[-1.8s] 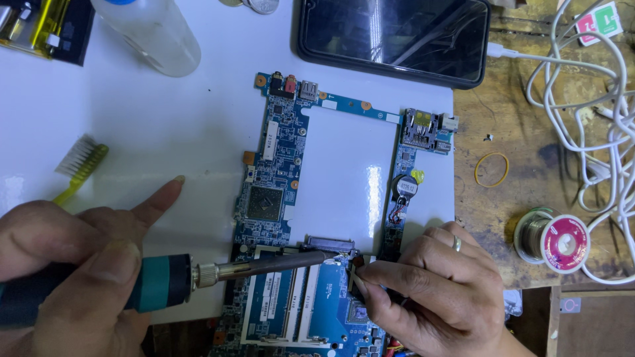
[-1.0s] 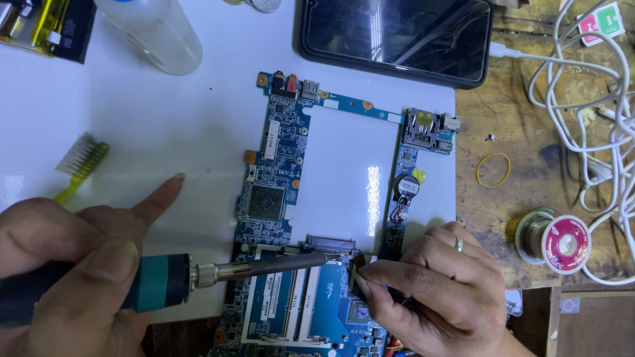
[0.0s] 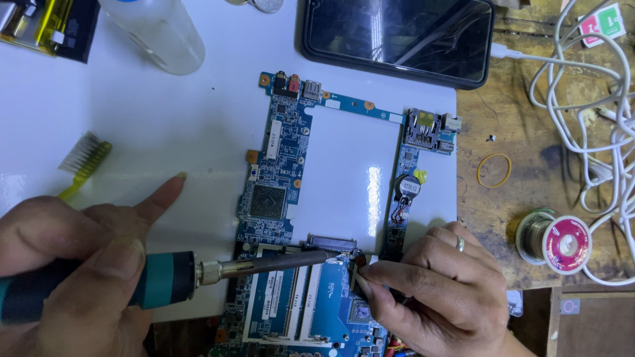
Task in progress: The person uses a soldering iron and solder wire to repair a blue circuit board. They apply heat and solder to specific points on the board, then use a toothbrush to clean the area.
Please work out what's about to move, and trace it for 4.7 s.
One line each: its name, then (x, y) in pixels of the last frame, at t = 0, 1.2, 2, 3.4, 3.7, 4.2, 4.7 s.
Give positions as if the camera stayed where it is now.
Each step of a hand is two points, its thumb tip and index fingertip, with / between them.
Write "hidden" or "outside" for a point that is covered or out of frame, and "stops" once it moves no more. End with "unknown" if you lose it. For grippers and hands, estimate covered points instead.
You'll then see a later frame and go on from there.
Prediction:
left hand: (120, 236)/(111, 275) (127, 235)/(115, 268) (131, 236)/(117, 275) (127, 235)/(119, 269) (131, 237)/(120, 276) (127, 236)/(118, 265) (132, 233)/(122, 275)

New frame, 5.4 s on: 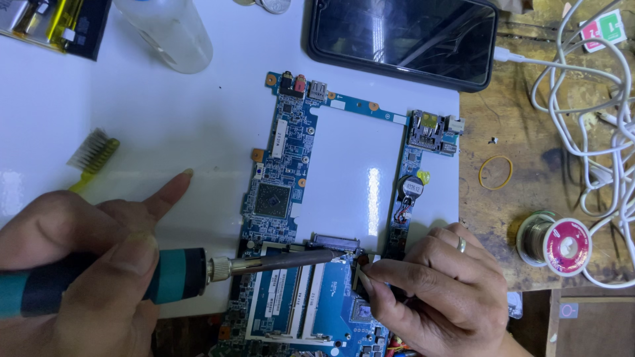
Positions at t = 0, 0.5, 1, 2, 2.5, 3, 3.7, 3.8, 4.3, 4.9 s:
left hand: (139, 227)/(131, 265) (134, 235)/(125, 270) (134, 233)/(126, 272) (137, 240)/(135, 262) (139, 236)/(129, 262) (140, 233)/(128, 264) stops

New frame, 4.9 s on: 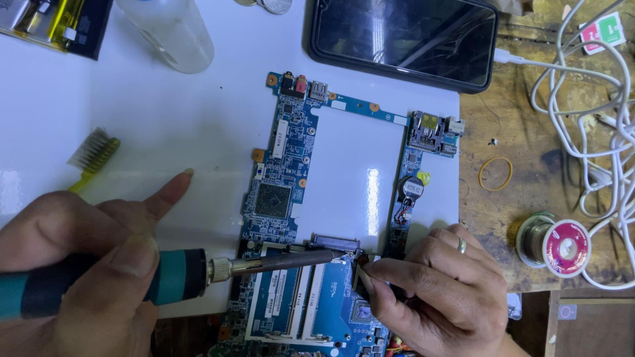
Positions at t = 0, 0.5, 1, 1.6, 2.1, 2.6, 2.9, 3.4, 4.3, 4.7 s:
teal and black soldering iron: (195, 273) (195, 274) (194, 272) (194, 272) (193, 277) (185, 277) (184, 269) (153, 326) (189, 312) (192, 315)
metal tweezers: (367, 283) (367, 283) (367, 282) (368, 283) (366, 284) (369, 287) (370, 293) (372, 297) (370, 284) (371, 286)
left hand: (144, 230)/(133, 266) (143, 232)/(132, 270) (150, 227)/(131, 256) (148, 230)/(130, 265) (149, 241)/(127, 257) (140, 242)/(109, 282) (138, 266)/(130, 254) (90, 308)/(99, 311) (150, 314)/(137, 290) (152, 314)/(140, 291)
right hand: (366, 278)/(375, 263) (366, 277)/(375, 263) (365, 279)/(375, 264) (366, 280)/(375, 264) (364, 279)/(373, 264) (366, 283)/(376, 269) (371, 286)/(377, 273) (373, 296)/(380, 279) (371, 281)/(375, 265) (370, 285)/(376, 268)

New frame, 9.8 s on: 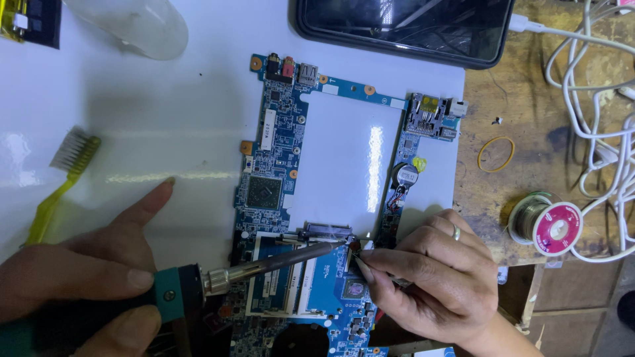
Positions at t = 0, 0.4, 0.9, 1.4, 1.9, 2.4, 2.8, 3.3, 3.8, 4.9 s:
teal and black soldering iron: (189, 288) (181, 284) (178, 282) (175, 280) (178, 281) (184, 284) (195, 287) stops
left hand: (153, 288)/(133, 272) (135, 292)/(124, 266) (130, 290)/(118, 258) (137, 282)/(114, 267) (130, 288)/(116, 259) (146, 285)/(128, 262) (163, 285)/(139, 270) (167, 292)/(140, 270) (162, 302)/(145, 280) (157, 302)/(138, 273)
right hand: (364, 266)/(372, 253) (368, 264)/(377, 252) (367, 271)/(382, 252) (380, 265)/(384, 245) (367, 255)/(373, 248) (361, 260)/(370, 253) stops

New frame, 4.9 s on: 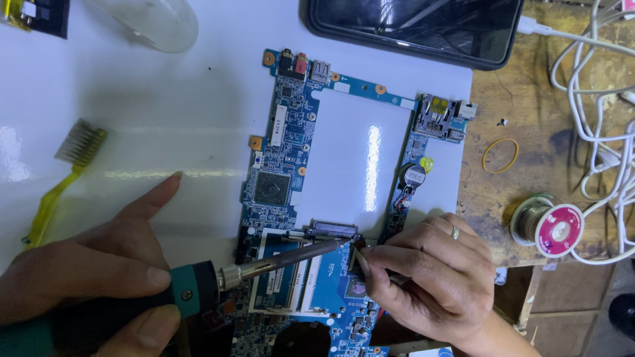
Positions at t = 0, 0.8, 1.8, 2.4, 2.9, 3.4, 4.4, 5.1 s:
left hand: (162, 299)/(144, 269) (139, 306)/(149, 280) (160, 286)/(136, 264) (159, 287)/(138, 267) (170, 290)/(141, 273) (170, 287)/(143, 270) (163, 288)/(140, 272) (175, 289)/(148, 271)

